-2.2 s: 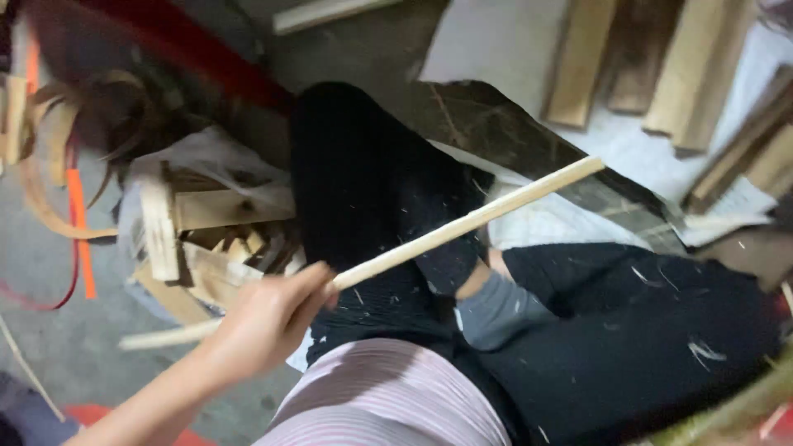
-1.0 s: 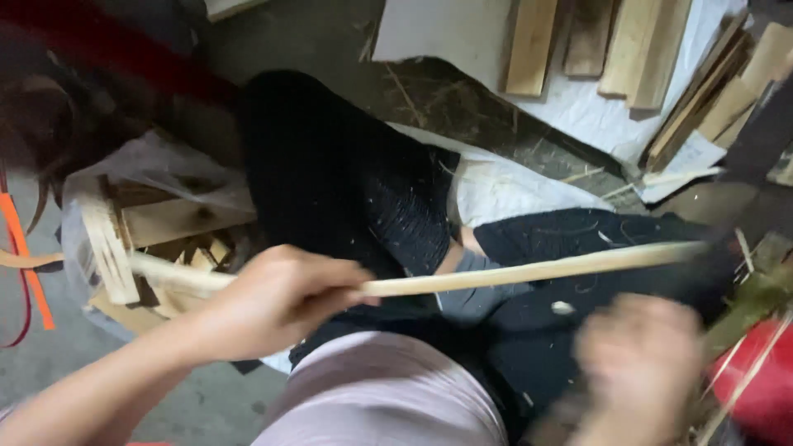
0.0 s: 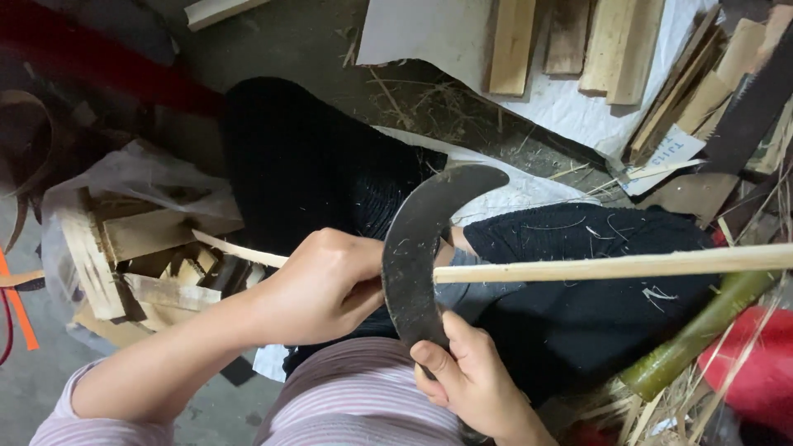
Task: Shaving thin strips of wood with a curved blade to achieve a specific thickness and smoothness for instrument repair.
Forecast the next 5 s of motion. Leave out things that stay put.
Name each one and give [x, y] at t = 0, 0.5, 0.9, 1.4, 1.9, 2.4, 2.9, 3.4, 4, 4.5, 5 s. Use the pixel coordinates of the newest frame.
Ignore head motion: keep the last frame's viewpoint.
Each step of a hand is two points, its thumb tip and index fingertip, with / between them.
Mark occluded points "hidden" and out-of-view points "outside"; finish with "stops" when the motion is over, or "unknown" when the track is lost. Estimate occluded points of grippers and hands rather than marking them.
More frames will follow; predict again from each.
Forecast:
thin pale bamboo strip: [440, 275] [417, 241] [467, 245] [450, 263] [441, 301] [405, 324] [383, 232] [468, 262] [441, 308] [414, 322] [421, 323]
dark curved sickle knife: [408, 266] [703, 291] [438, 255] [424, 263] [413, 295] [372, 314] [403, 295] [436, 274] [406, 303] [380, 307] [389, 311]
left hand: [377, 293]/[390, 292] [392, 261]/[404, 249] [406, 271]/[418, 261] [394, 280]/[403, 285] [384, 309]/[378, 314] [348, 339]/[350, 337] [358, 257]/[359, 261] [413, 288]/[437, 267] [380, 319]/[379, 318] [352, 338]/[362, 335] [367, 334]/[365, 336]
right hand: [415, 341]/[404, 335] [656, 344]/[628, 370] [444, 332]/[426, 308] [426, 342]/[414, 333] [418, 371]/[404, 345] [390, 392]/[382, 351] [627, 339]/[618, 337] [443, 352]/[422, 339] [415, 387]/[401, 353] [393, 388]/[385, 351] [400, 393]/[392, 357]

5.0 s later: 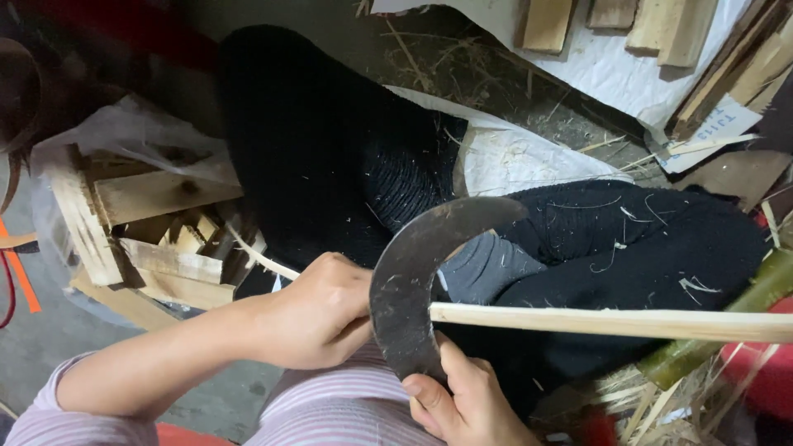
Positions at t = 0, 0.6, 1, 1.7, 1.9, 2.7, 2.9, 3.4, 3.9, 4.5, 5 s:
thin pale bamboo strip: [437, 312] [437, 257] [456, 271] [409, 302] [380, 248] [468, 260] [461, 272] [451, 278] [394, 297] [480, 251] [452, 296]
dark curved sickle knife: [400, 294] [465, 281] [420, 277] [467, 255] [751, 343] [437, 261] [430, 272] [418, 277] [621, 243] [447, 269] [420, 288]
left hand: [378, 321]/[377, 324] [401, 276]/[424, 264] [395, 295]/[400, 298] [358, 315]/[351, 320] [335, 274]/[339, 291] [413, 275]/[421, 279] [407, 282]/[411, 284] [396, 301]/[401, 305] [359, 310]/[362, 318] [413, 281]/[445, 275] [397, 304]/[391, 309]
right hand: [410, 380]/[401, 342] [465, 357]/[450, 342] [422, 365]/[403, 335] [492, 353]/[471, 340] [741, 363]/[689, 396] [439, 348]/[422, 311] [435, 353]/[419, 322] [426, 359]/[408, 336] [530, 335]/[532, 339] [445, 355]/[428, 329] [430, 372]/[415, 343]

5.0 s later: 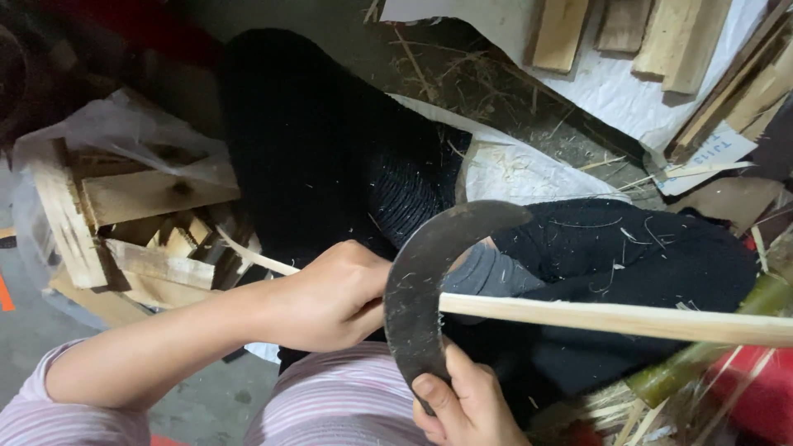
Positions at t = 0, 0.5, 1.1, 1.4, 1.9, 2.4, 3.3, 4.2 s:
thin pale bamboo strip: [446, 302] [367, 324] [462, 289] [445, 308] [423, 224] [452, 264] [460, 277] [417, 234]
dark curved sickle knife: [413, 295] [627, 275] [428, 276] [407, 296] [568, 270] [499, 254] [430, 259] [550, 261]
left hand: [393, 310]/[386, 315] [351, 327]/[357, 335] [409, 301]/[407, 305] [390, 316]/[389, 319] [413, 244]/[419, 233] [440, 271]/[445, 285] [409, 291]/[397, 301] [412, 258]/[414, 257]
right hand: [422, 378]/[406, 349] [583, 342]/[565, 353] [432, 364]/[413, 343] [421, 378]/[405, 340] [548, 354]/[527, 346] [490, 330]/[485, 265] [436, 342]/[449, 272] [519, 336]/[523, 266]

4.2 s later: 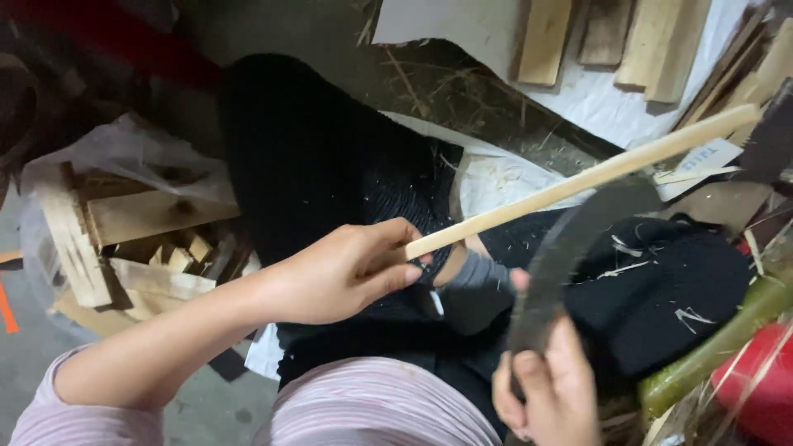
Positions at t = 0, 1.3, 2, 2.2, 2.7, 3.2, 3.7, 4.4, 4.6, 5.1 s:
thin pale bamboo strip: [419, 248] [452, 295] [433, 258] [452, 275] [485, 273] [465, 293] [400, 331] [461, 282] [457, 290] [442, 321]
dark curved sickle knife: [551, 273] [414, 275] [536, 267] [492, 255] [455, 259] [428, 274] [627, 260] [423, 279] [425, 278] [404, 311]
left hand: [415, 272]/[416, 271] [401, 307]/[398, 315] [401, 272]/[411, 282] [407, 283]/[398, 300] [437, 294]/[445, 296] [413, 308]/[412, 312] [363, 333]/[360, 336] [404, 305]/[411, 304] [407, 310]/[411, 318] [389, 336]/[387, 338]
right hand: [523, 349]/[525, 277] [424, 353]/[422, 297] [518, 337]/[516, 264] [486, 329]/[486, 261] [455, 338]/[470, 273] [437, 354]/[427, 307] [526, 358]/[529, 350] [431, 359]/[408, 343] [432, 352]/[410, 343] [416, 388]/[405, 343]

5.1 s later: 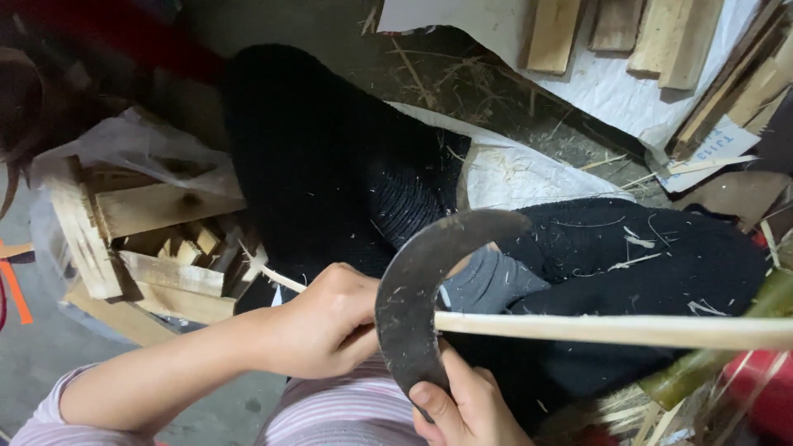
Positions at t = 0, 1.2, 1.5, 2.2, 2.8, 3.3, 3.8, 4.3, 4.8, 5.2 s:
thin pale bamboo strip: [441, 321] [418, 264] [456, 286] [342, 278] [423, 256] [458, 284] [448, 294] [413, 237] [466, 280] [411, 320]
dark curved sickle knife: [405, 307] [450, 276] [423, 275] [753, 304] [450, 274] [427, 271] [416, 276] [646, 292] [433, 272] [513, 261]
left hand: [387, 336]/[384, 339] [408, 274]/[410, 282] [402, 303]/[406, 302] [343, 286]/[345, 298] [436, 259]/[437, 272] [413, 297]/[414, 309] [392, 310]/[403, 308] [398, 252]/[410, 253] [413, 297]/[422, 300] [379, 322]/[377, 328]
right hand: [416, 386]/[407, 339] [457, 363]/[440, 303] [430, 360]/[412, 328] [702, 322]/[676, 289] [449, 357]/[429, 316] [430, 350]/[410, 326] [425, 358]/[410, 345] [585, 387]/[539, 323] [436, 354]/[409, 335] [496, 347]/[478, 339]

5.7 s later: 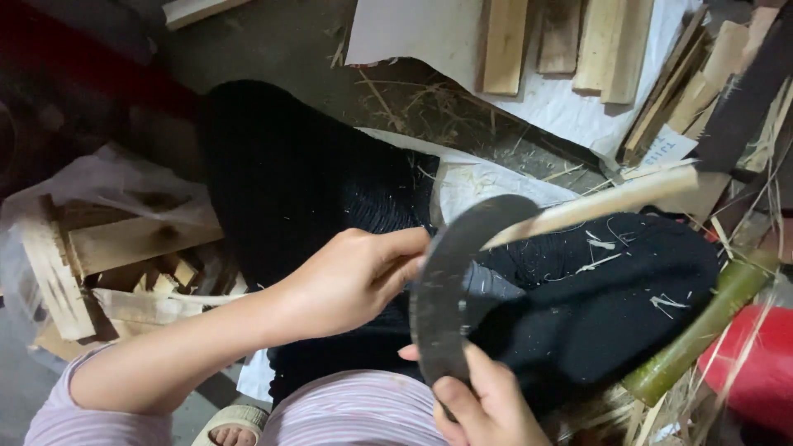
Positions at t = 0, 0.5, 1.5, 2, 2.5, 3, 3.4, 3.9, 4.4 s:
thin pale bamboo strip: [421, 263] [456, 285] [346, 213] [424, 190] [429, 207] [427, 170] [402, 175] [420, 177] [423, 151]
dark curved sickle knife: [437, 291] [427, 282] [571, 278] [485, 252] [460, 267] [464, 249] [442, 215] [464, 197] [464, 197]
left hand: [421, 272]/[432, 270] [405, 301]/[408, 314] [341, 228]/[345, 248] [447, 220]/[441, 204] [462, 231]/[455, 233] [421, 173]/[432, 191] [430, 171]/[430, 185] [478, 216]/[484, 177] [388, 135]/[359, 143]
right hand: [445, 377]/[416, 352] [431, 362]/[407, 348] [578, 324]/[560, 283] [491, 317]/[521, 256] [549, 290]/[508, 288] [469, 302]/[443, 311] [447, 255]/[451, 243] [542, 224]/[549, 181] [603, 251]/[617, 215]

